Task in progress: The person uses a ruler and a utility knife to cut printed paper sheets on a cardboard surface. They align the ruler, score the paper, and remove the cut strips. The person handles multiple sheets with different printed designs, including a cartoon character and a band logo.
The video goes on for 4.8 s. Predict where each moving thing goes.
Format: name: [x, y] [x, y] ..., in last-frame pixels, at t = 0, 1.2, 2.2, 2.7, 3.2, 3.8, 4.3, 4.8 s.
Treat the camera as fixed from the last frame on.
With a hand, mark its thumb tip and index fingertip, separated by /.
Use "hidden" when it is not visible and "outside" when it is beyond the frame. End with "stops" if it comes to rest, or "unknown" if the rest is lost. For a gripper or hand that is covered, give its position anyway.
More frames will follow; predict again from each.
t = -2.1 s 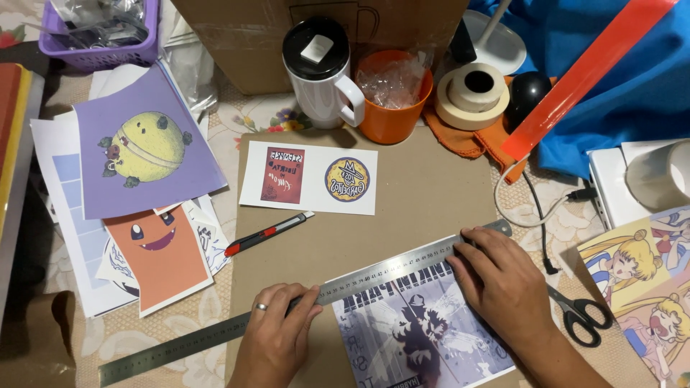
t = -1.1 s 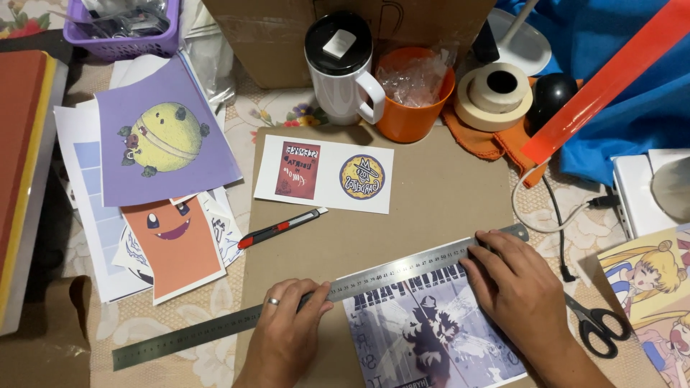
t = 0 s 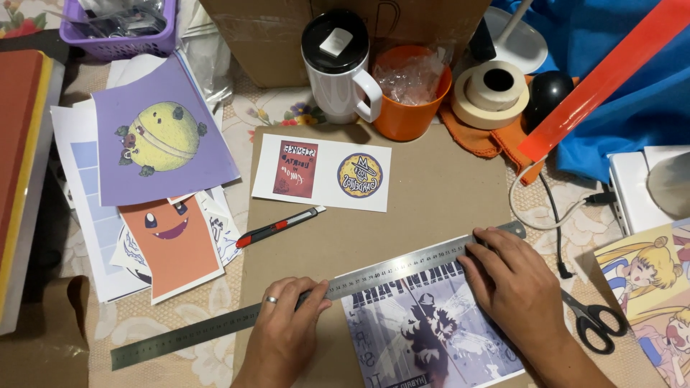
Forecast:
left hand: [325, 297]/[326, 285] [327, 297]/[328, 282] [326, 297]/[328, 284] [319, 299]/[327, 287] [323, 304]/[327, 285] [326, 302]/[341, 282] [325, 304]/[341, 286] [326, 299]/[341, 288]
right hand: [458, 258]/[469, 245] [461, 266]/[461, 251] [474, 266]/[454, 252] [429, 289]/[426, 253] [399, 321]/[401, 271] [397, 326]/[391, 277] [391, 320]/[391, 276] [390, 320]/[392, 279]

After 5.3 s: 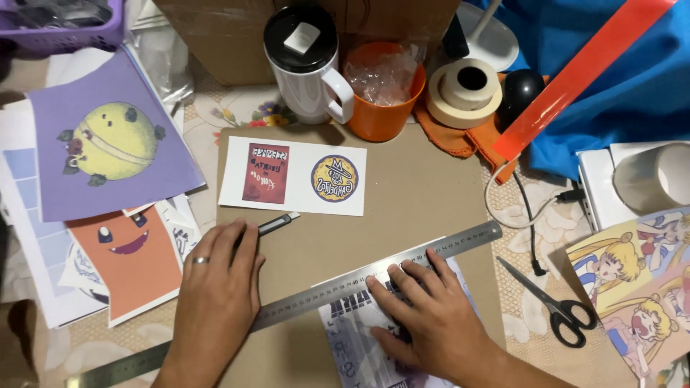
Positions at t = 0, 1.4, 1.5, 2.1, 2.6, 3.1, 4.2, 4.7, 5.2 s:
long steel ruler: [291, 305] [288, 292] [287, 292] [290, 293] [293, 294] [301, 288] [308, 292] [305, 294] [303, 296]
red and black utility knife: [259, 230] [417, 245] [417, 244] [424, 245] [405, 252] [350, 277] [319, 265] [360, 241] [359, 226]
left hand: [257, 257]/[255, 226] [400, 264]/[414, 247] [401, 264]/[414, 245] [403, 264]/[411, 255] [376, 272]/[383, 281] [320, 300]/[334, 297] [310, 286]/[313, 268] [365, 266]/[350, 249] [357, 248]/[344, 236]
right hand: [374, 325]/[370, 285] [381, 341]/[388, 286] [381, 341]/[388, 286] [386, 342]/[389, 292] [385, 341]/[388, 286] [383, 337]/[386, 279] [384, 334]/[388, 286] stops

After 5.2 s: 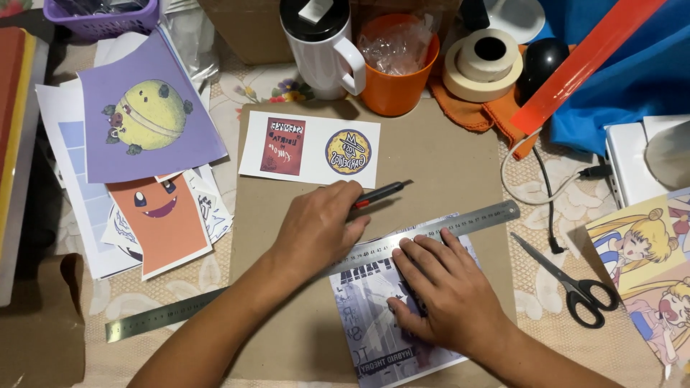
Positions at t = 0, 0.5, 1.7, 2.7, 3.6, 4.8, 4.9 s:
long steel ruler: [316, 269] [318, 268] [316, 260] [316, 260] [303, 260] [306, 273] [304, 268]
red and black utility knife: [369, 198] [367, 220] [385, 287] [272, 278] [269, 275] [316, 261] [314, 262]
thin white paper strip: [399, 230] [408, 221] [410, 323] outside hidden hidden hidden
left hand: [366, 219]/[352, 206] [365, 251]/[344, 239] [400, 337]/[392, 327] [311, 299]/[274, 309] [296, 283]/[268, 300] [304, 281]/[297, 283] [301, 280]/[300, 280]
right hand: [390, 298]/[396, 254] [390, 296]/[394, 253] [423, 312]/[413, 293] outside [507, 367]/[522, 367] [439, 366]/[441, 320] [437, 362]/[439, 317]

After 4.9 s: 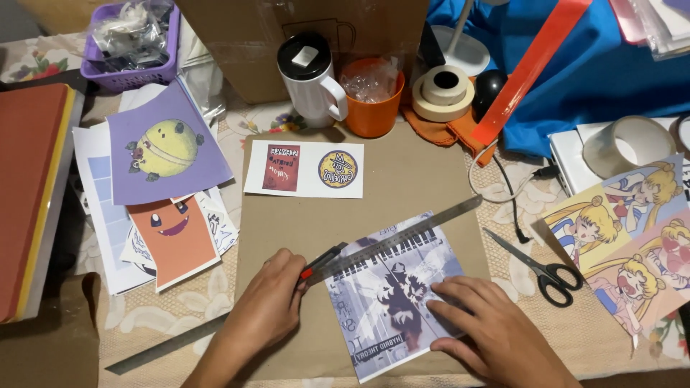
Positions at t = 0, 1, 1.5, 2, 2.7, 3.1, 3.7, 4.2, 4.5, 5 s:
long steel ruler: [304, 281] [323, 314] [321, 327] [331, 319] [334, 308] [343, 305] [334, 307] [326, 314] stops
red and black utility knife: [314, 266] [334, 313] [308, 211] [281, 184] [274, 176] [307, 313] [297, 342] [301, 351] [297, 352] [303, 344]
purple Linkin Park print: [397, 295] [371, 247] [375, 246] [381, 257] [360, 225] stops
left hand: [302, 284]/[301, 284] [333, 327]/[321, 317] [321, 240]/[300, 223] [295, 212]/[283, 211] [301, 210]/[286, 196] [315, 337]/[303, 311] [291, 334]/[293, 332] [297, 336]/[289, 343] [293, 339]/[289, 345] [306, 329]/[291, 342]
right hand: [429, 346]/[427, 304] [417, 289]/[407, 269] [427, 312]/[413, 297] [425, 307]/[418, 281] [428, 290]/[419, 265] [439, 279]/[422, 256] [421, 276]/[413, 254] [434, 276]/[419, 261] [440, 273]/[436, 241] [532, 282]/[528, 259]

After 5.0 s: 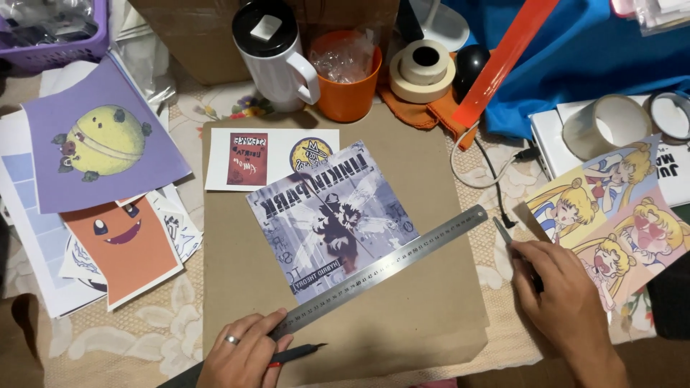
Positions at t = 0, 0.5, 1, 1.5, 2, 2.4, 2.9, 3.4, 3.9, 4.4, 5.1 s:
long steel ruler: [309, 311] [304, 317] [303, 315] [306, 314] [303, 317] [303, 316] [303, 315] [299, 314] [295, 299] stops
red and black utility knife: [287, 356] [287, 361] [301, 321] [290, 302] [293, 302] [294, 302] [296, 303] [308, 318] [285, 294] [278, 297] [271, 301]
black-handled scissors: [522, 257] [531, 280] [531, 280] [531, 280] [531, 280] [531, 280] [531, 280] [531, 280] [531, 280] hidden hidden
left hand: [288, 340]/[273, 355] [288, 346]/[276, 354] [313, 339]/[288, 314] [306, 335]/[304, 277] [300, 332]/[304, 275] [299, 333]/[304, 279] [302, 330]/[297, 291] [293, 324]/[297, 309] [286, 312]/[283, 291] stops
right hand: [517, 268]/[513, 246] [410, 279]/[406, 266] [378, 298]/[365, 285] [360, 297]/[360, 282] [358, 296]/[360, 284] [357, 296]/[359, 284] [357, 296]/[361, 284] [427, 261]/[415, 225] [426, 232]/[417, 216] [417, 237]/[399, 224] [425, 234]/[407, 226]

